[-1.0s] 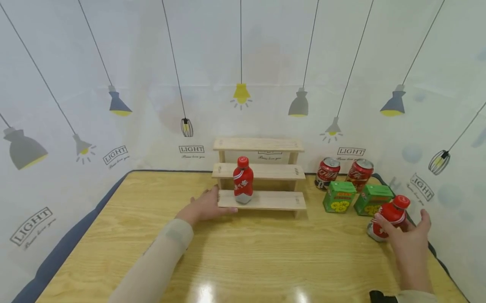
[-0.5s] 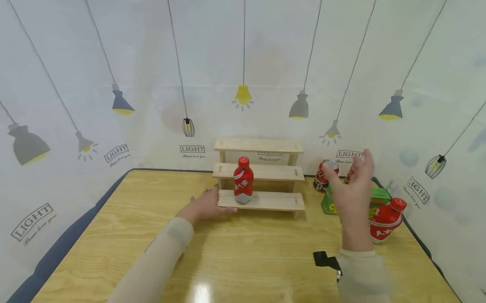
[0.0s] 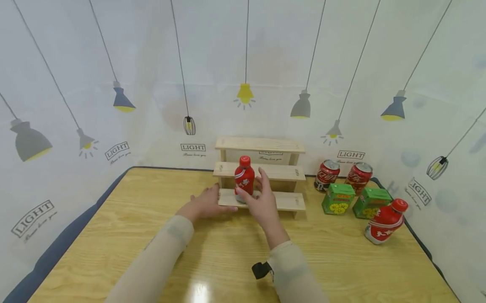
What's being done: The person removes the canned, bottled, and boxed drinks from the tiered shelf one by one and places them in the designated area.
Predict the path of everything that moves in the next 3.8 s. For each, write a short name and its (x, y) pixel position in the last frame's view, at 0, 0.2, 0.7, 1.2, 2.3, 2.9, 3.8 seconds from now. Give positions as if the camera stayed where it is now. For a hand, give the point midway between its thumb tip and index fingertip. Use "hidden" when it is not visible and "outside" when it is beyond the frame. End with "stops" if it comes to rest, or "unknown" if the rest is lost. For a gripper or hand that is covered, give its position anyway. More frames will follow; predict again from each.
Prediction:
red drink bottle with red cap: (245, 179) (244, 180) (242, 182) (250, 192) (299, 207) (320, 213) hidden
right hand: (250, 175) (245, 176) (244, 177) (252, 188) (300, 202) (320, 207) unknown

